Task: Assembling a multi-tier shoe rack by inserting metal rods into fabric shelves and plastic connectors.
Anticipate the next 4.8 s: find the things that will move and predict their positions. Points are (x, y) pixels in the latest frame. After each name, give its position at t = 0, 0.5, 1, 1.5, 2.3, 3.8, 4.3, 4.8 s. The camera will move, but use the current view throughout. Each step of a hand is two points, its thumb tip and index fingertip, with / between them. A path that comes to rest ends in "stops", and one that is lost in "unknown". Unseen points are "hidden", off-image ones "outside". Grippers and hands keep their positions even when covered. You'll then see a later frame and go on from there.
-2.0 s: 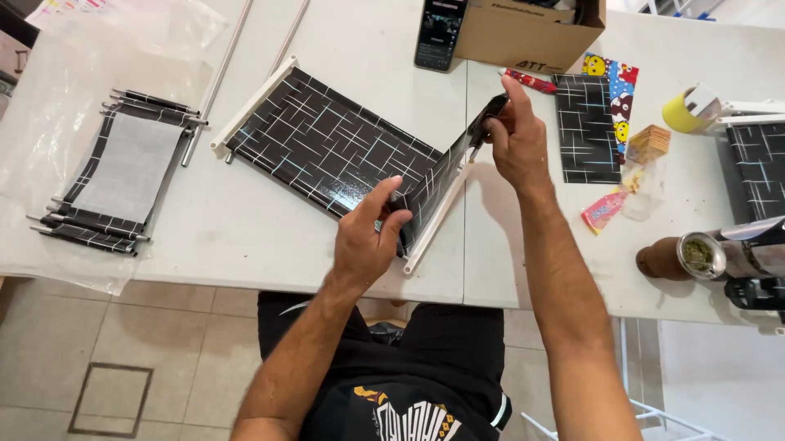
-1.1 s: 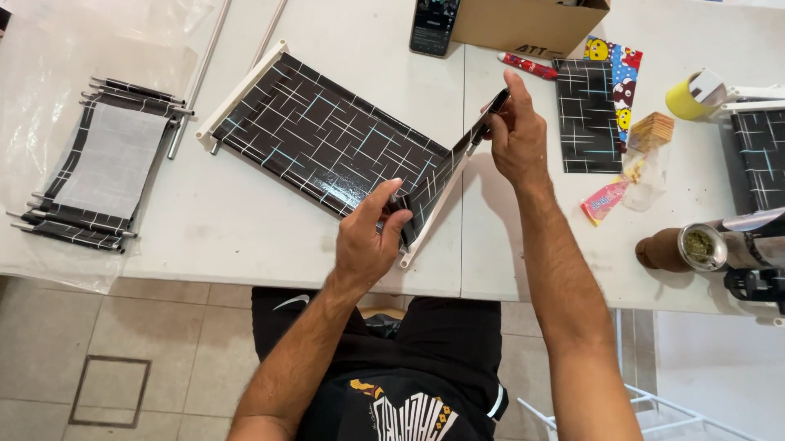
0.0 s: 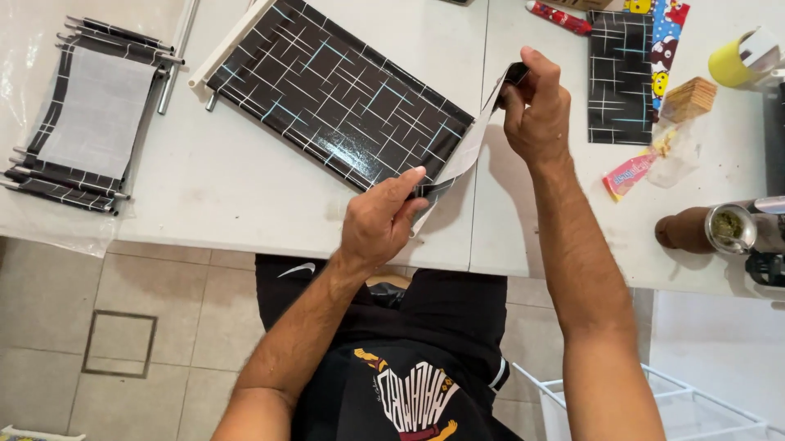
black patterned shelf with white end connectors: (337, 97) (337, 97) (337, 97) (337, 97) (337, 97) (337, 97) (339, 107) (402, 150)
small black fabric panel with rods: (469, 145) (469, 148) (468, 151) (465, 152) (458, 158) (461, 157) (462, 155) (565, 131)
left hand: (426, 205)/(418, 170) (434, 208)/(433, 178) (438, 212)/(439, 184) (433, 211)/(431, 181) (431, 231)/(443, 222) (419, 232)/(417, 209) (361, 188)/(376, 182) (475, 213)/(470, 188)
right hand: (513, 87)/(526, 55) (513, 90)/(525, 57) (515, 91)/(523, 56) (514, 91)/(522, 57) (531, 101)/(524, 54) (513, 97)/(553, 36) (502, 170)/(542, 127) (485, 239)/(499, 221)

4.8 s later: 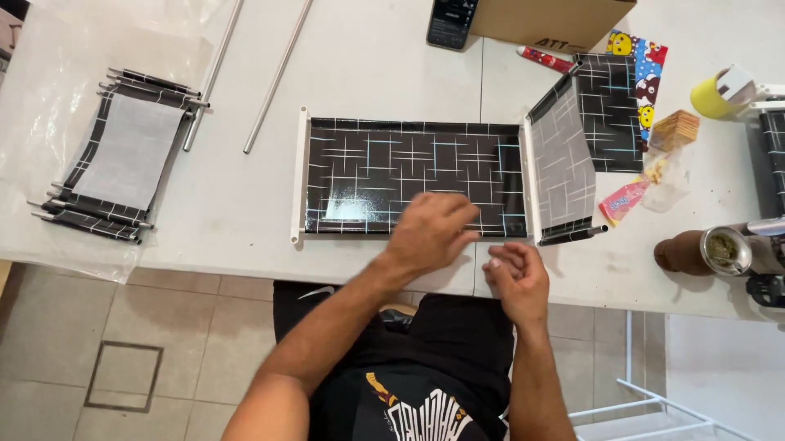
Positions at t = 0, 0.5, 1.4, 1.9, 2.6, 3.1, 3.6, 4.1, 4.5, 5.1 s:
black patterned shelf with white end connectors: (415, 178) (439, 174) (443, 162) stops
small black fabric panel with rods: (563, 159) (578, 104) (577, 92) stops
small black fabric panel with rods: (129, 151) (129, 151) (129, 151) (132, 154) (136, 151) (117, 153) (125, 148) (144, 145) (308, 177) (386, 228)
left hand: (483, 236)/(477, 212) (354, 252)/(346, 223) (140, 166)/(136, 174) (92, 188)/(48, 198) (112, 191)/(60, 208) (71, 196)/(49, 192) (72, 175)/(27, 153) (105, 113)/(77, 49) (261, 137)/(270, 72) (398, 199)/(377, 156)
right hand: (493, 262)/(506, 245) (508, 205)/(529, 191) (489, 253)/(496, 242) (482, 258)/(487, 247) (482, 258)/(486, 248) (482, 258)/(486, 248) (481, 257)/(485, 247) (469, 255)/(474, 243) (411, 235)/(387, 210) (433, 286)/(444, 216)

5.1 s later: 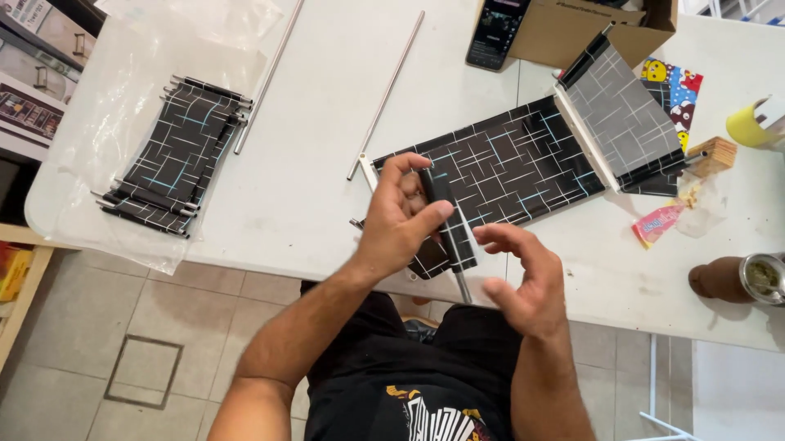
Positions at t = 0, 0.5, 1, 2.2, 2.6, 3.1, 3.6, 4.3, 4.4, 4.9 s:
small black fabric panel with rods: (435, 233) (451, 223) (487, 243) (425, 171) (418, 174) (416, 182) (403, 196) stops
left hand: (447, 206)/(429, 164) (406, 216)/(388, 178) (404, 230)/(411, 198) (359, 118)/(370, 74) (357, 118)/(367, 73) (355, 133)/(365, 100) (350, 133)/(363, 97) (356, 129)/(366, 100) (351, 134)/(367, 99) (358, 134)/(368, 103)
right hand: (477, 291)/(488, 226) (489, 229)/(484, 212) (567, 243)/(548, 243) (455, 240)/(492, 197) (443, 236)/(476, 193) (436, 244)/(469, 203) (423, 257)/(458, 217) (420, 271)/(429, 258) (419, 271)/(427, 260) (420, 274)/(429, 265)

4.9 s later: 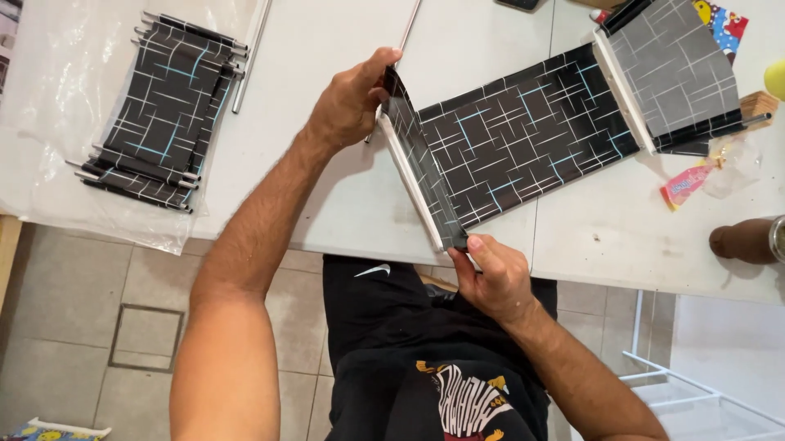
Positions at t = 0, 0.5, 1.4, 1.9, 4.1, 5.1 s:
small black fabric panel with rods: (423, 162) (424, 159) (413, 157) (405, 136) (405, 136) (412, 133)
second black patterned shelf with white connectors: hidden hidden outside outside hidden (631, 93)
left hand: (377, 90)/(396, 53) (370, 90)/(401, 48) (352, 74)/(359, 37) (417, 245)/(407, 179) (344, 195)/(338, 124) (354, 62)/(366, 46)
right hand: (453, 249)/(473, 243) (457, 245)/(473, 238) (467, 258)/(492, 223) outside/(764, 429) unknown

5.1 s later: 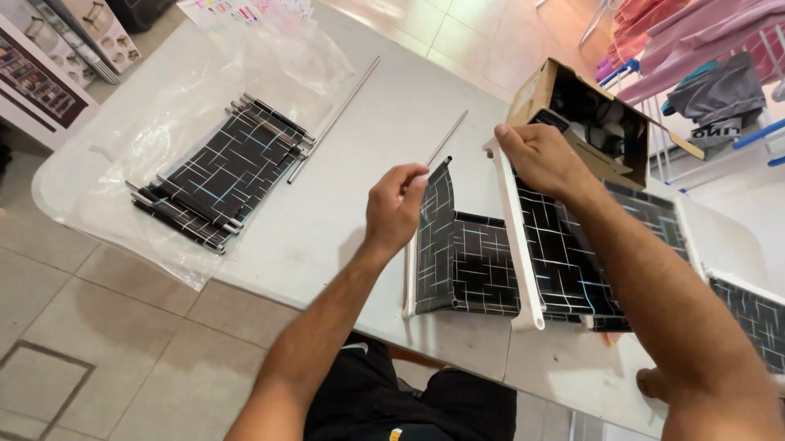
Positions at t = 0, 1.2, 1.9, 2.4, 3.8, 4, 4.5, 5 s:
small black fabric panel with rods: (434, 239) (434, 249) (431, 234) (428, 233) (439, 237) (440, 238) (437, 223) (435, 226)
second black patterned shelf with white connectors: (589, 251) (555, 249) (555, 247) (555, 240) (561, 234) (561, 233) (554, 226) (548, 229)
left hand: (425, 184)/(432, 176) (444, 167)/(452, 163) (472, 325)/(454, 309) (450, 306)/(447, 291) (425, 181)/(438, 189) (425, 181)/(437, 190) (446, 288)/(449, 277) (471, 311)/(455, 301)
right hand: (498, 134)/(491, 149) (456, 152)/(457, 165) (501, 302)/(482, 319) (496, 301)/(479, 305) (422, 307)/(434, 318) (422, 308)/(433, 315) (492, 334)/(506, 323) (465, 301)/(462, 280)

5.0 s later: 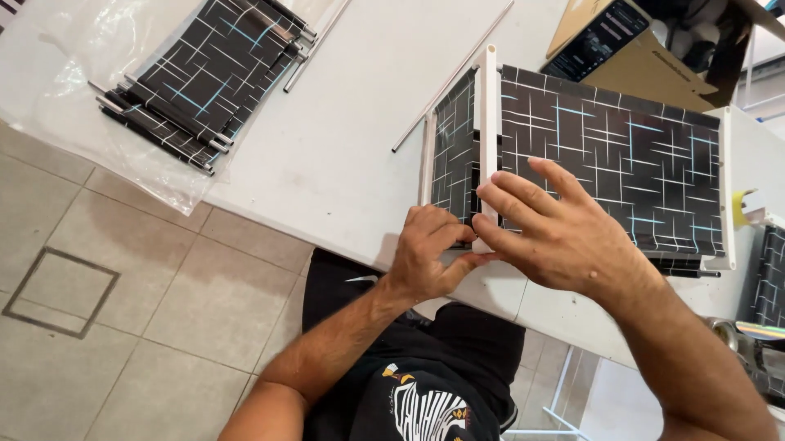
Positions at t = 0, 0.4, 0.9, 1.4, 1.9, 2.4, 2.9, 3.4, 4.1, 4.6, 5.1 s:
black patterned shelf with white end connectors: (568, 253) (568, 253) (568, 253) (460, 223) (447, 198) (493, 241) (493, 241) (493, 241) hidden hidden hidden
small black fabric panel with rods: (677, 267) (677, 267) (677, 267) (619, 301) (573, 270) (541, 249) (560, 250) (572, 256) (607, 265) (561, 255) (543, 249)
small black fabric panel with rods: (455, 149) (454, 149) (462, 143) (375, 114) hidden hidden hidden hidden hidden hidden hidden
second black patterned shelf with white connectors: (606, 162) (606, 161) (622, 164) (527, 155) (533, 136) (611, 168) (597, 152) (641, 177) (579, 165) (600, 172) (616, 161)
left hand: (489, 257)/(470, 243) (487, 250)/(472, 244) (483, 245)/(473, 234) (358, 151)/(343, 155) (414, 153)/(410, 120) (628, 226)/(641, 195) (625, 202)/(639, 177) (644, 222)/(658, 195) (523, 311)/(505, 287) (535, 294)/(546, 282) (536, 289)/(550, 288)
right hand: (482, 245)/(482, 220) (480, 240)/(479, 219) (470, 244)/(470, 217) (664, 326)/(719, 317) (503, 319)/(513, 295) (624, 195)/(607, 166) (580, 181)/(573, 175) (586, 187)/(579, 177) (598, 198)/(586, 185) (598, 185)/(590, 174) (579, 181)/(574, 175)

